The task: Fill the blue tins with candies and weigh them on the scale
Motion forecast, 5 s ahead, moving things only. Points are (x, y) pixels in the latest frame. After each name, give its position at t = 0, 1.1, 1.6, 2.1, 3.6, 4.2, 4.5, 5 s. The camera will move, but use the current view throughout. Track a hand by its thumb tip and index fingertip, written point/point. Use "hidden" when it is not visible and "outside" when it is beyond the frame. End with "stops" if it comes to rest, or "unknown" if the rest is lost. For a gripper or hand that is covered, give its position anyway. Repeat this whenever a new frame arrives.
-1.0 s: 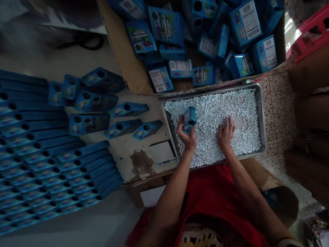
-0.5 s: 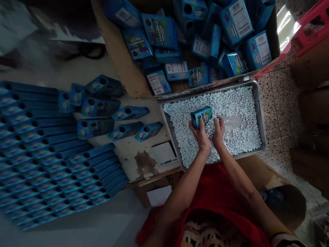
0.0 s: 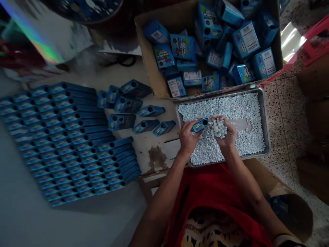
blue candy tin: (199, 126) (201, 128) (211, 117) (214, 131) (201, 130) (201, 130) (190, 126) (137, 88)
left hand: (204, 128)/(199, 123) (201, 129)/(198, 125) (212, 120)/(210, 109) (215, 137)/(215, 127) (206, 132)/(201, 127) (199, 132)/(196, 126) (192, 130)/(188, 123) (139, 93)/(129, 85)
right hand: (224, 120)/(222, 121) (225, 119)/(218, 118) (222, 108)/(228, 100) (233, 110)/(228, 114) (213, 119)/(209, 128) (221, 124)/(224, 123) (223, 125)/(226, 123) (226, 129)/(230, 123)

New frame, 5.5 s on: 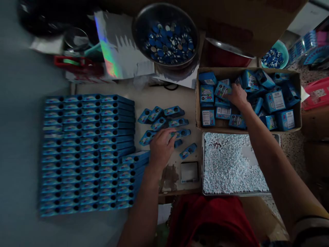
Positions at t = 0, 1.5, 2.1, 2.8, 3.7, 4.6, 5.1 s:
blue candy tin: (224, 90) (228, 154) (225, 156) (230, 161) (228, 148) (224, 165) (225, 164)
left hand: (176, 135)/(176, 132) (231, 156)/(225, 152) (221, 159)/(227, 152) (226, 164)/(231, 158) (231, 149)/(224, 143) (225, 167)/(225, 161) (226, 167)/(226, 160)
right hand: (224, 90)/(228, 87) (245, 154)/(238, 154) (254, 153)/(248, 154) (261, 163)/(250, 166) (236, 147)/(235, 143) (250, 161)/(244, 164) (252, 169)/(241, 172)

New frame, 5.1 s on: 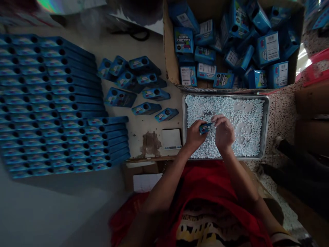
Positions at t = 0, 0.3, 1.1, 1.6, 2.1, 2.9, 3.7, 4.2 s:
blue candy tin: (206, 128) (200, 124) (198, 131) (200, 130) (203, 133) (174, 134) (199, 130) (173, 134)
left hand: (207, 131)/(207, 124) (205, 127)/(202, 120) (202, 135)/(200, 128) (194, 134)/(200, 127) (202, 135)/(203, 129) (176, 139)/(169, 132) (202, 133)/(200, 127) (177, 139)/(171, 132)
right hand: (228, 121)/(216, 127) (213, 137)/(216, 130) (222, 122)/(219, 125) (232, 123)/(230, 124) (229, 122)/(229, 123) (225, 117)/(226, 119) (213, 116)/(212, 124) (224, 119)/(224, 119)

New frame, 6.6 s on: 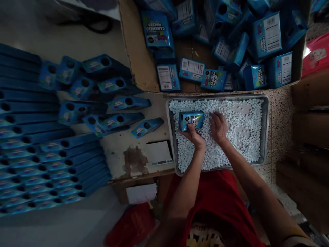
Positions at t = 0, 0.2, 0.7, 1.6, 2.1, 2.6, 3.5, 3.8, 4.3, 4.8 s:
blue candy tin: (191, 121) (201, 122) (195, 133) (193, 141) (190, 136) (210, 124) (197, 141) (195, 141) (186, 139) (185, 139)
left hand: (187, 123)/(188, 117) (196, 125)/(193, 119) (197, 136)/(191, 128) (198, 144)/(194, 136) (195, 139)/(187, 131) (210, 129)/(200, 122) (201, 143)/(197, 135) (201, 144)/(196, 136) (192, 143)/(185, 135) (189, 143)/(185, 134)
right hand: (210, 119)/(207, 114) (216, 118)/(215, 118) (231, 125)/(226, 132) (228, 134)/(212, 140) (232, 141)/(222, 135) (223, 130)/(221, 126) (226, 133)/(217, 139) (224, 138)/(210, 147) (204, 127)/(211, 112) (214, 126)/(215, 129)

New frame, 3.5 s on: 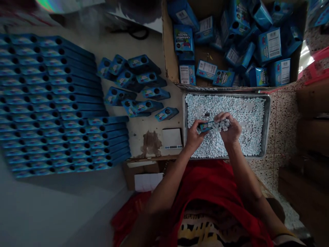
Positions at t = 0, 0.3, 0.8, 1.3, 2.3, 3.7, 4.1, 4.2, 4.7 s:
blue candy tin: (206, 127) (204, 127) (198, 125) (196, 126) (199, 129) (125, 134) (139, 109) (141, 111) (141, 111)
blue candy tin: (206, 70) (206, 70) (206, 70) (206, 70) (206, 70) (204, 55) (196, 104) (202, 116) (199, 142)
left hand: (209, 130)/(206, 123) (208, 131)/(205, 124) (201, 129)/(196, 123) (199, 130)/(196, 122) (204, 131)/(200, 123) (131, 138)/(123, 135) (147, 117)/(132, 115) (152, 129)/(140, 125) (195, 147)/(200, 131)
right hand: (231, 116)/(223, 121) (229, 118)/(218, 127) (211, 119)/(218, 107) (220, 118)/(221, 121) (222, 119)/(218, 122) (205, 69)/(212, 47) (191, 119)/(201, 95) (198, 129)/(206, 108) (198, 157)/(198, 129)

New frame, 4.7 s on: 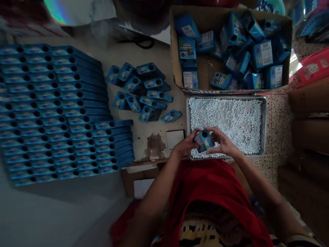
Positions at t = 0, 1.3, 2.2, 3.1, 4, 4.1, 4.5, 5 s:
blue candy tin: (204, 141) (216, 128) (210, 128) (212, 126) (229, 132) (223, 134) (211, 131) (210, 130)
left hand: (201, 146)/(203, 131) (221, 129)/(221, 128) (211, 132)/(213, 125) (214, 129)/(214, 122) (232, 139)/(232, 131) (227, 139)/(228, 130) (215, 133)/(213, 127) (214, 134)/(213, 127)
right hand: (205, 154)/(203, 128) (225, 129)/(225, 124) (235, 116)/(228, 120) (236, 123)/(225, 121) (236, 117)/(233, 120) (236, 116)/(234, 120) (239, 122)/(234, 121) (240, 119)/(229, 125)

